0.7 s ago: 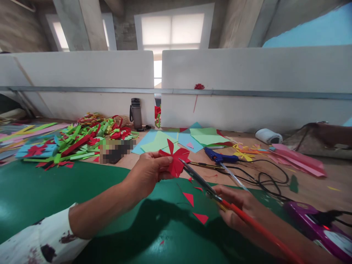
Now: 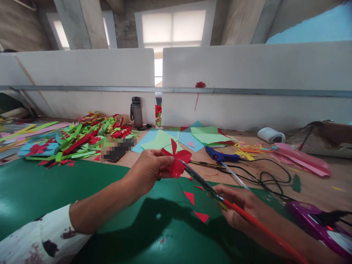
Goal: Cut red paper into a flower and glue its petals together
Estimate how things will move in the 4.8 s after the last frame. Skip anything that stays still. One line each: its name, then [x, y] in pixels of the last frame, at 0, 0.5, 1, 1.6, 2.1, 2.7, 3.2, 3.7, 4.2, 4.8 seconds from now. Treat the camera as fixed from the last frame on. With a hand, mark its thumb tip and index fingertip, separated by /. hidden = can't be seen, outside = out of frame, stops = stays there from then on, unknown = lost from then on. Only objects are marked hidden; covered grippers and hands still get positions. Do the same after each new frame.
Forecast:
left hand: [177, 159]/[174, 159] [177, 159]/[177, 159] [178, 159]/[176, 158] [177, 159]/[176, 159] [177, 158]/[177, 159] [178, 158]/[177, 159] [179, 158]/[178, 159] [179, 159]/[178, 159] [177, 157]/[175, 158] [171, 154]/[169, 153]
right hand: [218, 215]/[205, 197] [217, 210]/[206, 198] [218, 214]/[206, 200] [219, 216]/[207, 203] [218, 214]/[208, 204] [220, 217]/[209, 207] [222, 217]/[209, 207] [223, 218]/[211, 209] [225, 224]/[210, 208] [229, 226]/[215, 212]

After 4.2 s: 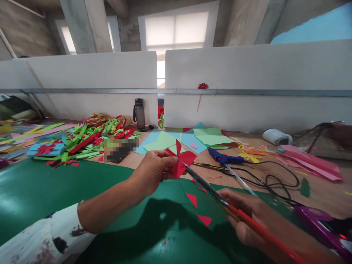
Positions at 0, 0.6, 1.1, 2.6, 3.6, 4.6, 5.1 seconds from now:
left hand: [179, 159]/[177, 159] [173, 155]/[172, 155] [181, 162]/[178, 161] [181, 163]/[179, 162] [183, 164]/[179, 165] stops
right hand: [228, 228]/[213, 211] [233, 231]/[218, 216] [222, 221]/[213, 209] [225, 222]/[214, 211] [225, 219]/[224, 225] unknown

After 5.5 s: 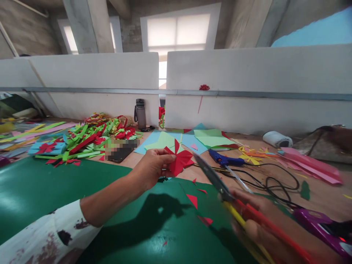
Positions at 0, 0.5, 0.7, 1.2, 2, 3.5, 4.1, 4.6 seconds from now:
red paper flower: [178, 159] [202, 177] [203, 181] [203, 185] [202, 179] [206, 187] [189, 169] [181, 164]
scissors with red and yellow handles: [235, 205] [230, 180] [229, 180] [231, 181] [232, 182] [237, 179] [233, 179] [232, 195]
left hand: [177, 158]/[175, 157] [200, 175]/[198, 173] [203, 179]/[200, 177] [205, 181]/[205, 180] [202, 175]/[197, 173] [213, 192]/[208, 192] [196, 170]/[192, 175] [186, 162]/[181, 165]
right hand: [228, 215]/[219, 200] [210, 182]/[212, 177] [211, 186]/[213, 183] [214, 189]/[217, 187] [217, 188]/[220, 183] [219, 178]/[223, 174] [233, 175]/[216, 178] [232, 200]/[216, 201]

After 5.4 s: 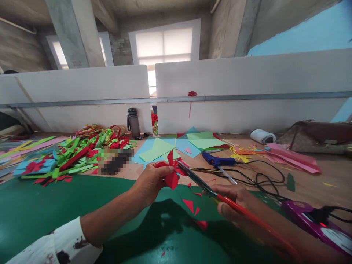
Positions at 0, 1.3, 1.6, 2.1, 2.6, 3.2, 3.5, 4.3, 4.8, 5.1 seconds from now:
red paper flower: [172, 169] [178, 171] [181, 173] [180, 173] [169, 173] [184, 189] [185, 187] [199, 220] [202, 217] [202, 217]
scissors with red and yellow handles: [219, 197] [216, 180] [203, 179] [188, 172] [211, 171] [192, 178] [194, 175] [195, 179] stops
left hand: [177, 168]/[173, 170] [179, 173]/[178, 175] [184, 180]/[182, 175] [182, 179]/[179, 174] [173, 179]/[168, 177] [186, 194]/[186, 188] [186, 189]/[182, 180] [190, 219]/[195, 218] [193, 227]/[196, 234] [193, 228]/[195, 235]
right hand: [215, 202]/[209, 211] [210, 186]/[209, 172] [201, 181]/[200, 172] [184, 176]/[184, 168] [206, 170]/[206, 159] [196, 184]/[191, 179] [195, 177]/[193, 169] [210, 226]/[200, 196] [226, 166]/[227, 161] [219, 159]/[219, 153]

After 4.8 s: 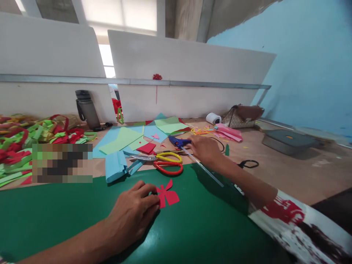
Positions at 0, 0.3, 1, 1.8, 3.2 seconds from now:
blue hot glue gun: [178, 142] [178, 142] [174, 135] [192, 129] [208, 139]
left hand: [158, 203]/[161, 207] [157, 203]/[160, 208] [157, 198]/[161, 202] [159, 181]/[161, 187] [160, 166]/[159, 169]
right hand: [187, 144]/[187, 140] [182, 139]/[182, 134] [178, 142]/[177, 137] [188, 145]/[190, 152] [193, 154]/[198, 163]

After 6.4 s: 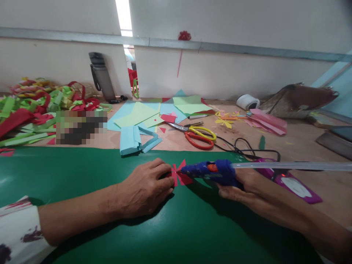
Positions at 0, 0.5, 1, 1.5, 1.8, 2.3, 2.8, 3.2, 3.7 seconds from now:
red paper flower: [179, 173] [178, 173] [178, 173] [177, 173] [169, 171] stops
blue hot glue gun: [213, 172] [210, 172] [214, 170] [212, 160] [211, 156] [204, 139] [200, 136] stops
left hand: [173, 190]/[174, 187] [173, 189]/[175, 186] [172, 189]/[175, 186] [171, 186]/[172, 186] [163, 182]/[164, 184] [162, 181]/[164, 183] [162, 181]/[163, 183] [162, 180]/[161, 183] [164, 158]/[169, 158]

